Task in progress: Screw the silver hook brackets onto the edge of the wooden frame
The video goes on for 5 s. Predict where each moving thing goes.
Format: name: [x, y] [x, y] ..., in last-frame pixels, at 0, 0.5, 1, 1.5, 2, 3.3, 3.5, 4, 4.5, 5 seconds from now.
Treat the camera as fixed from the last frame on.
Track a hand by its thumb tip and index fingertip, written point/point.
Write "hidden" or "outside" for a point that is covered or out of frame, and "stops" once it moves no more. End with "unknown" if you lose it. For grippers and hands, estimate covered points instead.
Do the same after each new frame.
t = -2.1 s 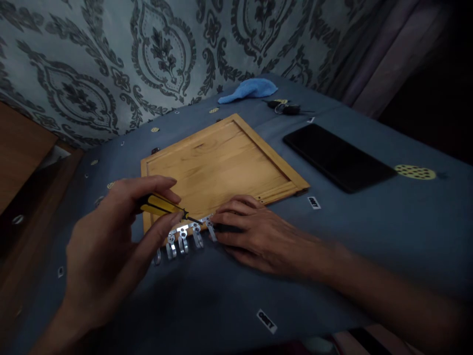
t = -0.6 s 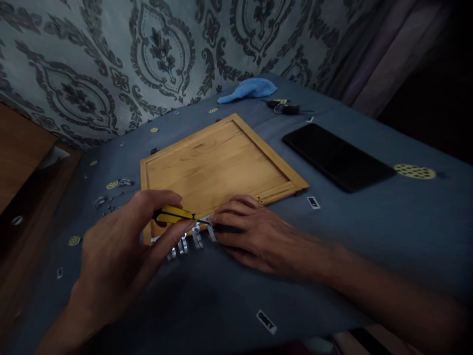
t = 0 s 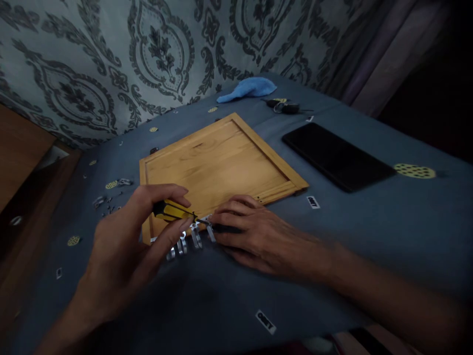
left hand: [180, 215]/[184, 197] [178, 215]/[183, 192] [183, 217]/[177, 185] [185, 218]/[185, 193] unknown

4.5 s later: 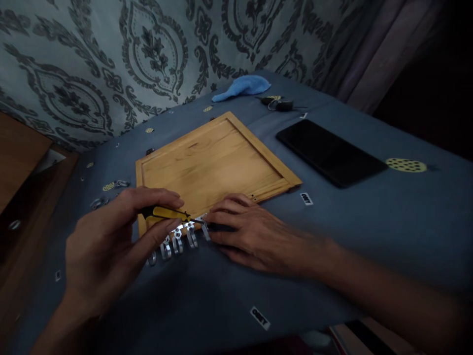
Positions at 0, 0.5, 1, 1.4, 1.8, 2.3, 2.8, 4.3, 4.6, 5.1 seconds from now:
yellow and black screwdriver: [174, 215] [173, 213] [164, 212] [171, 210] [170, 210] [171, 212] [173, 215] [169, 212] [169, 215] [169, 222]
left hand: [175, 217]/[177, 198] [173, 217]/[164, 191] [160, 210]/[151, 188] [168, 210]/[160, 185] [168, 208]/[160, 186] [172, 208]/[158, 192] [168, 215]/[163, 197] [165, 209]/[160, 193] [167, 213]/[161, 199] [173, 229]/[163, 212]

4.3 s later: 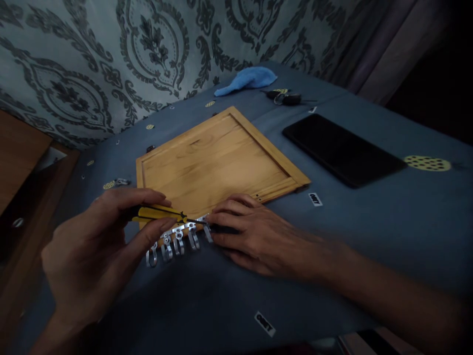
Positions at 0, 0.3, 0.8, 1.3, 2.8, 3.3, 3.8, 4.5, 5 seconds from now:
yellow and black screwdriver: [169, 215] [169, 217] [169, 226] [168, 227] [168, 222] [164, 216] [169, 217] [172, 220] [173, 220]
left hand: [165, 211]/[159, 195] [167, 216]/[160, 201] [173, 234]/[162, 215] [167, 236]/[161, 216] [155, 219]/[159, 205] [157, 217]/[161, 197] [164, 219]/[164, 200] [180, 228]/[161, 210] [176, 226]/[164, 207]

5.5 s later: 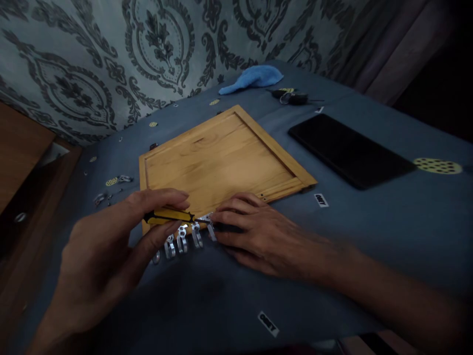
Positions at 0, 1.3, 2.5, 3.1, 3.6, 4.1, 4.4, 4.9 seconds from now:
yellow and black screwdriver: [178, 217] [177, 221] [164, 218] [173, 216] [177, 213] stops
left hand: [172, 219]/[176, 199] [176, 227]/[184, 211] [153, 219]/[153, 195] [171, 220]/[172, 200] [178, 220]/[179, 199] [169, 209]/[169, 177] [175, 212]/[179, 180] [172, 213]/[185, 176]

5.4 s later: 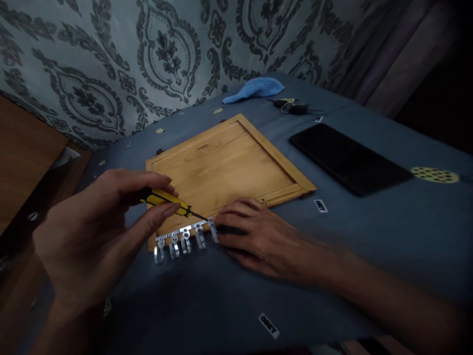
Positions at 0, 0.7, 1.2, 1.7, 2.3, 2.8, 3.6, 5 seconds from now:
yellow and black screwdriver: [176, 205] [186, 205] [191, 211] [187, 205] [187, 204] [189, 204] [177, 206] [190, 217]
left hand: [175, 199]/[168, 183] [185, 202]/[183, 187] [194, 214]/[192, 196] [187, 199]/[182, 187] [184, 201]/[190, 188] [189, 202]/[199, 182] [167, 192]/[171, 177] [193, 222]/[194, 201]

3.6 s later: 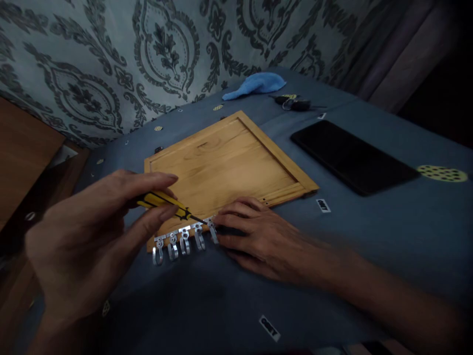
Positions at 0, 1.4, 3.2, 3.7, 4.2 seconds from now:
yellow and black screwdriver: [174, 207] [187, 219] [188, 216] [171, 210] [178, 208]
left hand: [162, 193]/[167, 177] [190, 224]/[192, 202] [190, 219]/[197, 202] [167, 206]/[171, 188] [179, 208]/[184, 193]

